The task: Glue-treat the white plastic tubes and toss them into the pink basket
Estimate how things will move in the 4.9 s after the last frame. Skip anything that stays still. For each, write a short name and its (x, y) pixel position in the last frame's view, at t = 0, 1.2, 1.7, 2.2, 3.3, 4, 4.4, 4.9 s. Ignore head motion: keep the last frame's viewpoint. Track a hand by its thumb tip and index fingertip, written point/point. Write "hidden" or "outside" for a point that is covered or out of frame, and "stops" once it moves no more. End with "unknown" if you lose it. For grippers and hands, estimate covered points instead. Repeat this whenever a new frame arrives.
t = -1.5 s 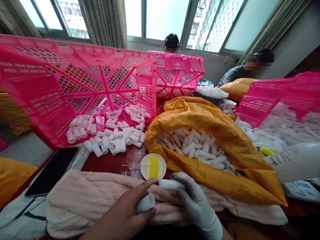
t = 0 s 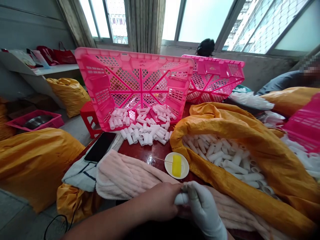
white plastic sleeve tube: (180, 199) (179, 192) hidden hidden hidden hidden hidden hidden
white plastic sleeve tube: hidden hidden hidden (143, 142) (164, 161) (161, 155) (163, 159) (164, 160)
white plastic inner tube: hidden hidden hidden hidden (192, 164) (187, 173) (189, 160) (180, 155)
right hand: (188, 186)/(185, 197) (182, 191)/(187, 195) unknown

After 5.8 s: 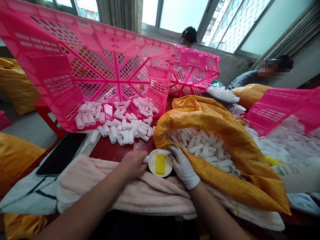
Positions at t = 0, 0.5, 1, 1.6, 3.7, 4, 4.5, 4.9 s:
white plastic inner tube: (163, 152) (164, 152) (164, 153) (157, 159) hidden hidden hidden hidden
white plastic sleeve tube: (94, 137) (94, 137) (94, 137) (94, 137) (142, 158) (144, 159) stops
white plastic inner tube: hidden hidden hidden hidden hidden (169, 151) (163, 152) (162, 152)
right hand: (170, 154)/(166, 148) (171, 155)/(168, 150) (172, 156)/(168, 152) (165, 161)/(163, 156) unknown

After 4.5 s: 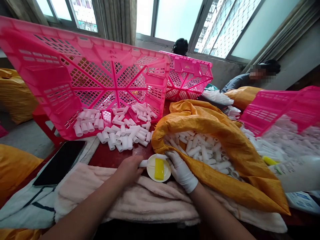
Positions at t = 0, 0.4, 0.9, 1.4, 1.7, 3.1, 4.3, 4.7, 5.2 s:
white plastic sleeve tube: (143, 163) (144, 162) (143, 164) (143, 161) (148, 169) hidden hidden hidden hidden
white plastic inner tube: (162, 157) (161, 157) (161, 158) (164, 159) (154, 168) hidden hidden hidden hidden
white plastic sleeve tube: hidden hidden hidden hidden hidden (99, 137) (143, 160) stops
white plastic inner tube: hidden hidden hidden hidden hidden hidden (162, 161) (162, 164) (160, 172)
left hand: (143, 166)/(141, 168) (142, 166)/(142, 167) (142, 167)/(141, 167) (141, 165)/(142, 163) (147, 171)/(148, 169) (101, 140)/(105, 135) (145, 163)/(142, 163) stops
right hand: (167, 158)/(163, 155) (167, 160)/(164, 157) (169, 161)/(165, 155) (172, 159)/(172, 154) (160, 168)/(158, 164) (231, 191)/(224, 182) (169, 164)/(164, 162) (170, 167)/(165, 162) (169, 176)/(163, 174)

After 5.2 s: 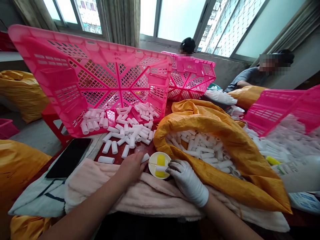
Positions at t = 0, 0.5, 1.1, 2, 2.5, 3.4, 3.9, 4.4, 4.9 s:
white plastic sleeve tube: (145, 158) (151, 163) (161, 170) hidden hidden hidden hidden hidden hidden
white plastic inner tube: (162, 169) (167, 161) (172, 167) hidden hidden hidden hidden hidden hidden
white plastic sleeve tube: (106, 160) (106, 160) (106, 160) (106, 160) (122, 159) (146, 157) (146, 158) (152, 165) (164, 177)
white plastic inner tube: hidden hidden hidden hidden hidden (163, 163) (161, 173) (166, 163) (171, 173)
left hand: (147, 160)/(143, 160) (155, 168)/(155, 162) (159, 173)/(157, 172) (104, 162)/(113, 157) unknown
right hand: (170, 172)/(165, 171) (176, 163)/(176, 156) (177, 164)/(170, 159) unknown

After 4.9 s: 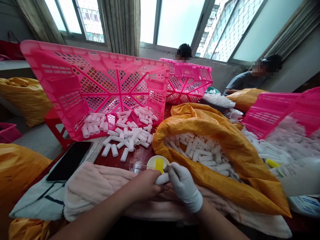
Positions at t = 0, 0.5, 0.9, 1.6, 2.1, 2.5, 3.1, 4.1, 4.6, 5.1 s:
white plastic sleeve tube: (161, 179) (164, 181) (169, 188) hidden hidden hidden hidden hidden hidden hidden
white plastic inner tube: (169, 176) (172, 177) (176, 184) hidden hidden hidden hidden hidden hidden hidden
white plastic sleeve tube: (125, 155) (125, 155) (125, 155) (135, 157) (143, 159) (146, 161) (145, 162) (162, 173) (175, 198) hidden
white plastic inner tube: hidden hidden hidden hidden hidden (163, 161) (161, 167) (169, 171) (187, 197) hidden
left hand: (168, 188)/(161, 187) (166, 187)/(160, 185) (176, 200)/(171, 202) unknown
right hand: (167, 167)/(166, 175) (172, 164)/(172, 174) (176, 175)/(174, 179) unknown

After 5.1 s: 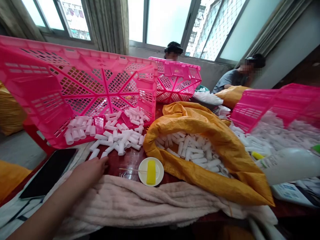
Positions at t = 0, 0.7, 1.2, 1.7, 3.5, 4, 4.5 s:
white plastic sleeve tube: (104, 156) (130, 157) (139, 164) (139, 163) (151, 220) hidden hidden
white plastic inner tube: hidden (166, 153) (154, 166) (153, 172) (163, 216) hidden hidden
white plastic sleeve tube: (94, 155) (94, 155) (94, 155) (94, 155) (94, 155) (96, 160) (132, 168)
left hand: (107, 164)/(107, 162) (133, 162)/(134, 160) (136, 167)/(134, 166) (135, 167)/(134, 166) (156, 231)/(160, 222) (89, 157)/(98, 154) (129, 170)/(129, 171)
right hand: (237, 206)/(233, 198) (167, 154)/(164, 150) (160, 168)/(153, 164) (160, 173)/(154, 171) (170, 209)/(167, 209) unknown

